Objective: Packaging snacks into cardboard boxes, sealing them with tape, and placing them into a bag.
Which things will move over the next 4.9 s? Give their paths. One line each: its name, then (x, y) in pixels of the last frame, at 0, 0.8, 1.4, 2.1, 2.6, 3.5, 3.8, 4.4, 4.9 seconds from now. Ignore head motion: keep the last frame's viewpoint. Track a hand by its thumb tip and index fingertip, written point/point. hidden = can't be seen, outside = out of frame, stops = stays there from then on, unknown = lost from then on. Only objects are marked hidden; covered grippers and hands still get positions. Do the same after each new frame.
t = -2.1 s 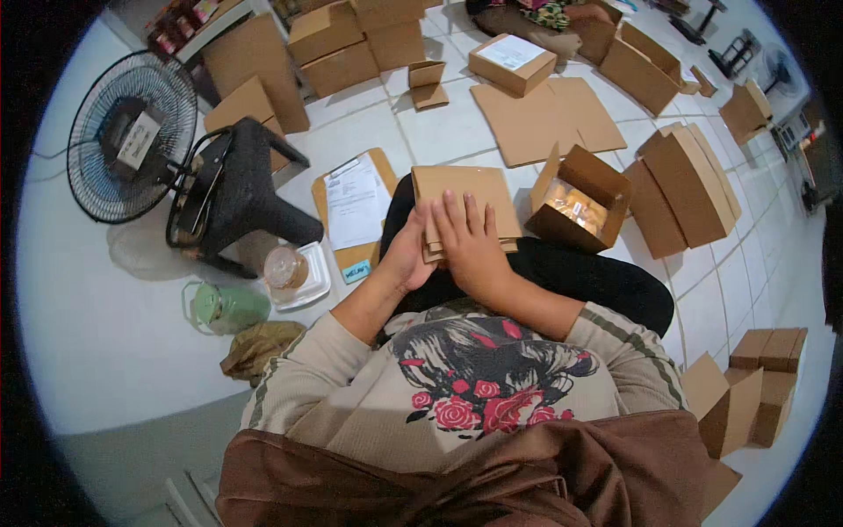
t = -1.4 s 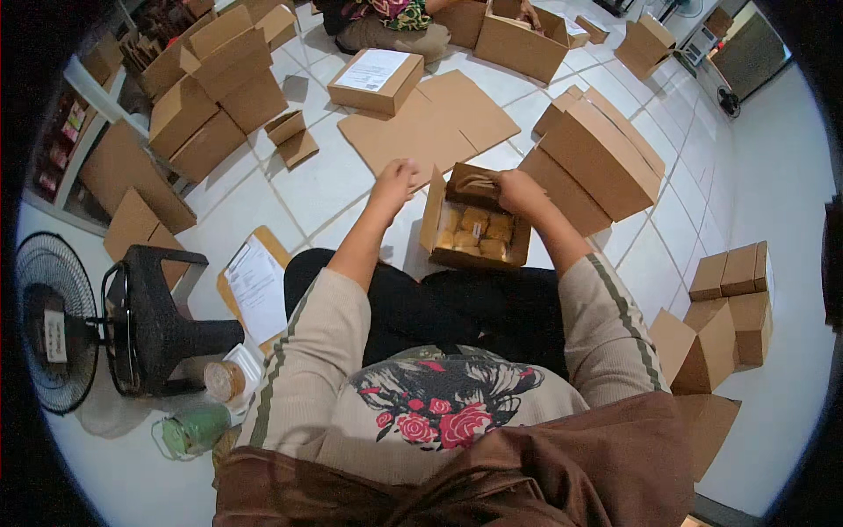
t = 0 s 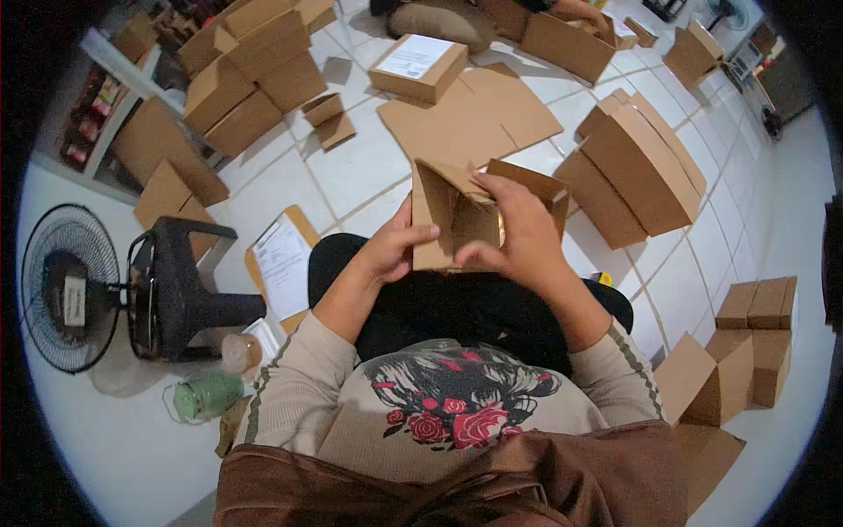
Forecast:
folded cardboard insert: (452, 217) (336, 270) (334, 254) (342, 236) (351, 232) (377, 328) (379, 326) (362, 318) (359, 311)
left hand: (438, 229)/(439, 184) (321, 329)/(323, 299) (347, 326)/(341, 302) (326, 272)/(316, 279) (328, 250)/(321, 241) (365, 389)/(369, 355) (371, 379)/(370, 352) (360, 340)/(343, 319) (358, 337)/(339, 332)
right hand: (467, 241)/(483, 179) (373, 325)/(337, 309) (400, 284)/(379, 275) (375, 258)/(401, 256) (372, 255)/(391, 218) (406, 366)/(394, 355) (403, 367)/(387, 346) (370, 313)/(375, 288) (348, 295)/(365, 282)

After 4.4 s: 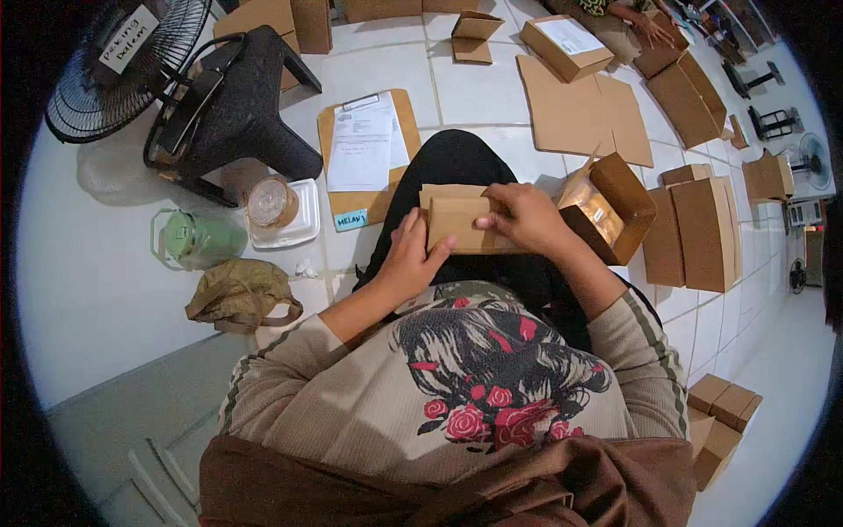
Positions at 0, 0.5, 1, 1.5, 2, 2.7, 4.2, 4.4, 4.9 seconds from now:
folded cardboard insert: (465, 220) (455, 214) (465, 198) (486, 193) (481, 202) (476, 201) (632, 215) (657, 196) (593, 194)
left hand: (454, 241)/(438, 213) (443, 238)/(417, 225) (478, 217)/(459, 144) (479, 233)/(467, 165) (480, 236)/(465, 170) (473, 218)/(468, 174) (593, 239)/(621, 217) (571, 264)/(591, 248) (488, 183)/(492, 157)
right hand: (480, 219)/(490, 199) (455, 192)/(472, 190) (462, 166)/(467, 153) (501, 234)/(511, 173) (499, 221)/(499, 195) (505, 204)/(509, 190) (621, 225)/(617, 212) (652, 216)/(660, 206) (608, 210)/(608, 208)

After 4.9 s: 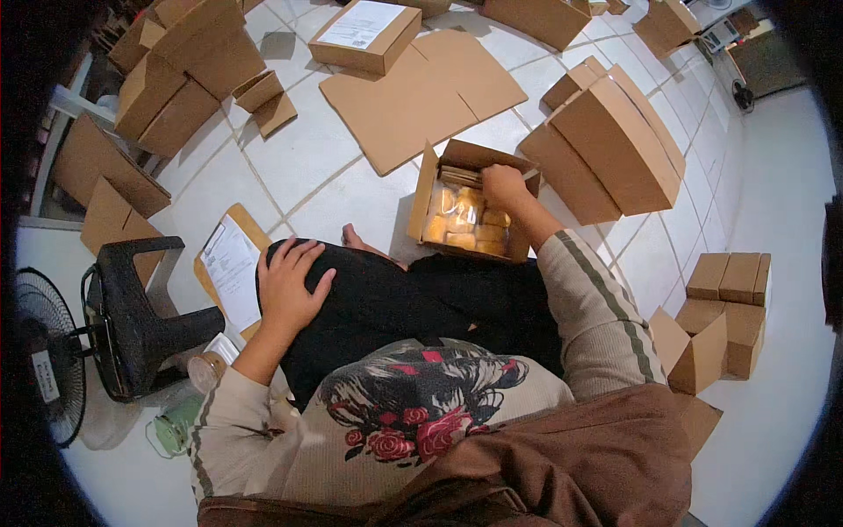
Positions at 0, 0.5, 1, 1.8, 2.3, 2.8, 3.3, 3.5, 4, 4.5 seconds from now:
small cardboard box of snacks: (472, 209) (472, 209) (468, 217) (466, 225) (463, 228) (466, 219) (454, 184) (454, 191) stops
left hand: (328, 277)/(317, 247) (406, 207)/(411, 176) (457, 166)/(462, 167) (448, 224)/(455, 195) (399, 169)/(395, 153) (451, 236)/(452, 231) (410, 167)/(395, 153) (414, 160)/(402, 155) (439, 170)/(407, 152) (449, 189)/(450, 162)
right hand: (491, 184)/(491, 181) (488, 186)/(492, 186) (502, 193)/(497, 188) (485, 220)/(486, 210) (460, 262)/(462, 204) (466, 199)/(462, 179) (474, 195)/(486, 161) (467, 202)/(482, 169) (463, 208)/(490, 170) (461, 204)/(494, 163)

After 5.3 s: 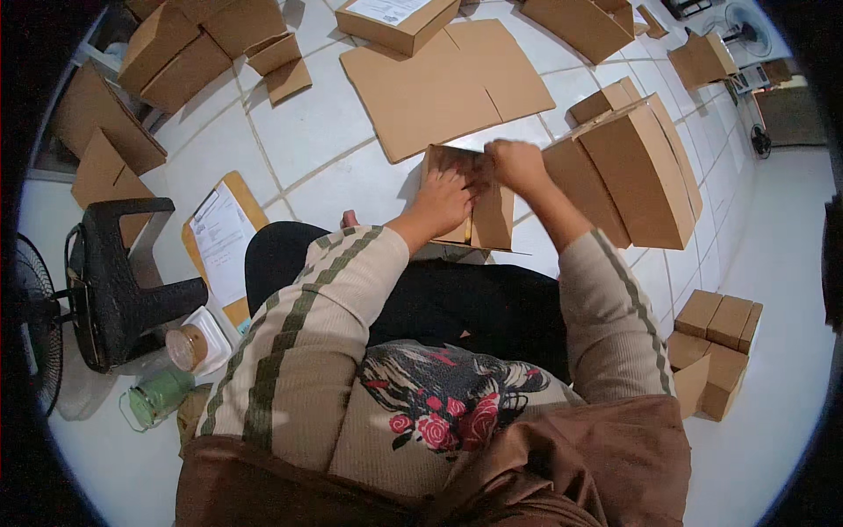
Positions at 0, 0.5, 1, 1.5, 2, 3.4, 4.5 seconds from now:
small cardboard box of snacks: (469, 200) (476, 216) (475, 214) (472, 207) stops
left hand: (472, 203)/(466, 197) (475, 216)/(480, 201) (481, 202)/(487, 183) (468, 212)/(474, 186) (460, 213)/(471, 194) (458, 198)/(429, 159) (464, 233)/(477, 216)
right hand: (493, 160)/(496, 153) (498, 200)/(499, 189) (466, 273)/(468, 250) (488, 240)/(492, 235) (484, 227)/(501, 198) (498, 191)/(523, 193) (502, 177)/(507, 165)

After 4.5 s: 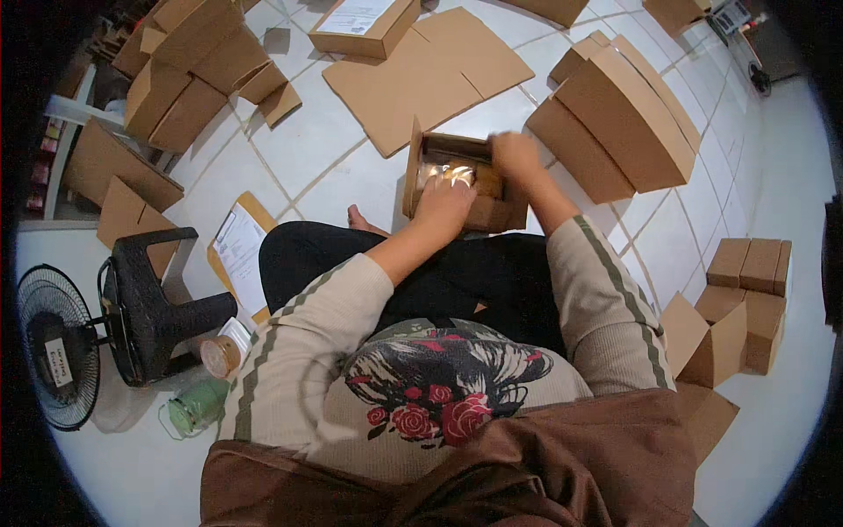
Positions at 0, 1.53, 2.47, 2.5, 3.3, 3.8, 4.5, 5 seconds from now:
small cardboard box of snacks: (464, 182) (466, 171) (487, 182) (485, 181) (481, 183) (474, 173) (471, 176) (469, 164)
left hand: (461, 208)/(470, 190) (463, 220)/(471, 194) (468, 179)/(470, 156) (468, 178)/(469, 154) (487, 194)/(505, 170) (486, 191)/(501, 168) (479, 173)/(486, 161) (473, 205)/(466, 171)
right hand: (491, 150)/(494, 138) (481, 162)/(469, 128) (512, 156)/(508, 152) (508, 160)/(509, 150) (494, 178)/(515, 150) (508, 217)/(509, 206) (486, 191)/(525, 157) (503, 171)/(515, 169)

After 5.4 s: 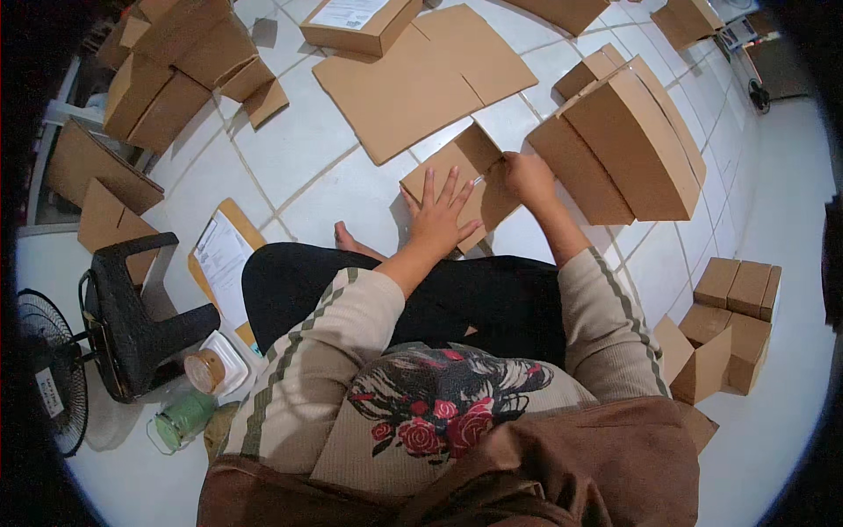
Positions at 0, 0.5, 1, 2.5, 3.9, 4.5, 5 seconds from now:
small cardboard box of snacks: (461, 187) (471, 188) (477, 187) (469, 200) (465, 198) (471, 179) (479, 191)
left hand: (478, 223)/(473, 182) (479, 223)/(473, 179) (464, 215)/(439, 154) (457, 250)/(463, 184) (466, 229)/(463, 168) (420, 138)/(409, 119) (452, 196)/(442, 178)
right hand: (506, 167)/(504, 160) (494, 190)/(500, 166) (491, 151)/(500, 140) (484, 160)/(484, 152) (470, 230)/(473, 190) (501, 207)/(503, 194) (531, 205)/(533, 190)

